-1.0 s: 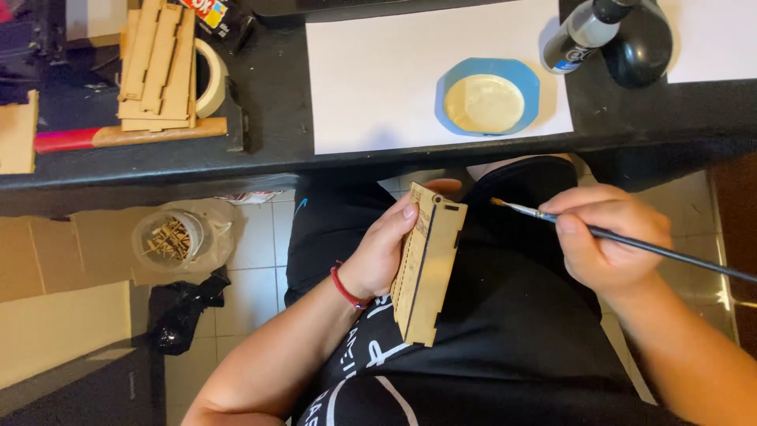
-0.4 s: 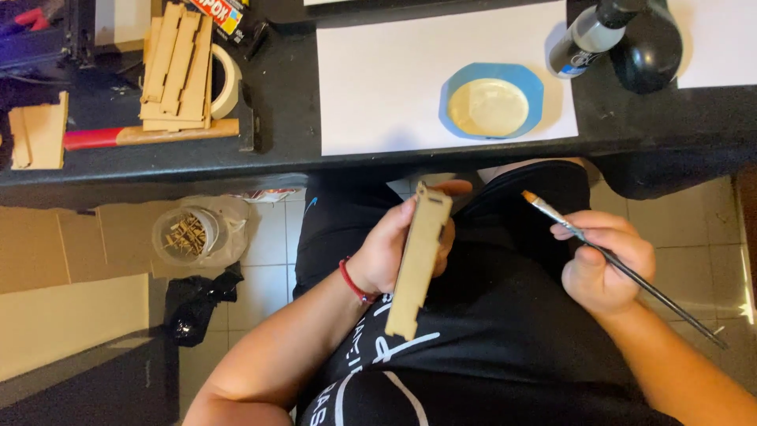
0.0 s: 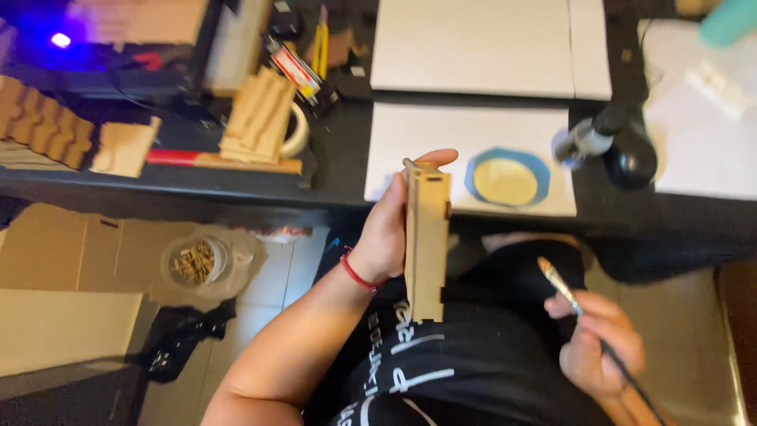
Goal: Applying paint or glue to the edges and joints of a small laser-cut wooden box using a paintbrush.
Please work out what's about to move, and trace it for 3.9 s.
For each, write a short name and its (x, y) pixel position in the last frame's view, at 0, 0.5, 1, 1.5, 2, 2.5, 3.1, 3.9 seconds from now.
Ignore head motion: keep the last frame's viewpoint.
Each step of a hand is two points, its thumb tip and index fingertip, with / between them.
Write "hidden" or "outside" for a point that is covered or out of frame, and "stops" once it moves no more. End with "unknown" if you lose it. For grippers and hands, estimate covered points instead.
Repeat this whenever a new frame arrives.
small laser-cut wooden box: (427, 241) (306, 152) (301, 225) (374, 268) (388, 301) (457, 237) (464, 254) (454, 249)
black-handled paintbrush: (603, 346) (593, 272) (597, 274) (593, 315) (746, 313) outside outside outside
left hand: (397, 175)/(453, 155) (274, 47)/(345, 72) (246, 153)/(381, 206) (334, 245)/(478, 186) (251, 360)/(448, 141) (410, 257)/(500, 118) (437, 258)/(514, 157) (441, 247)/(514, 162)
right hand: (588, 335)/(592, 323) (595, 280)/(572, 260) (598, 282)/(577, 260) (582, 320)/(583, 304) (723, 335)/(683, 316) outside/(669, 385) outside/(741, 264) outside/(631, 292)

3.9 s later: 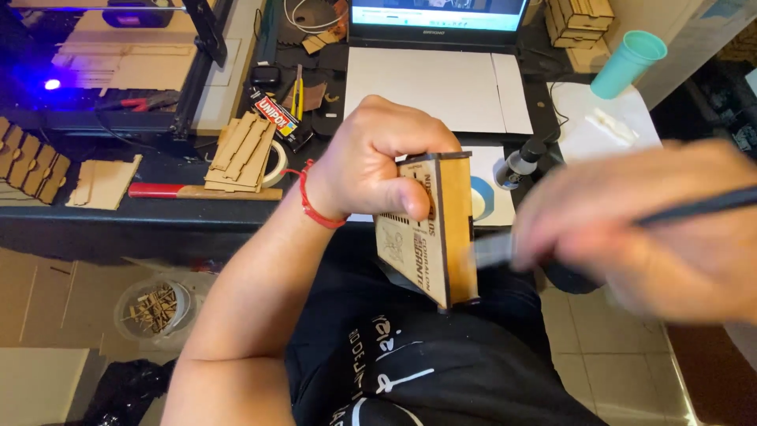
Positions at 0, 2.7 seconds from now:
left hand: (423, 215)/(460, 177) (417, 198)/(407, 168)

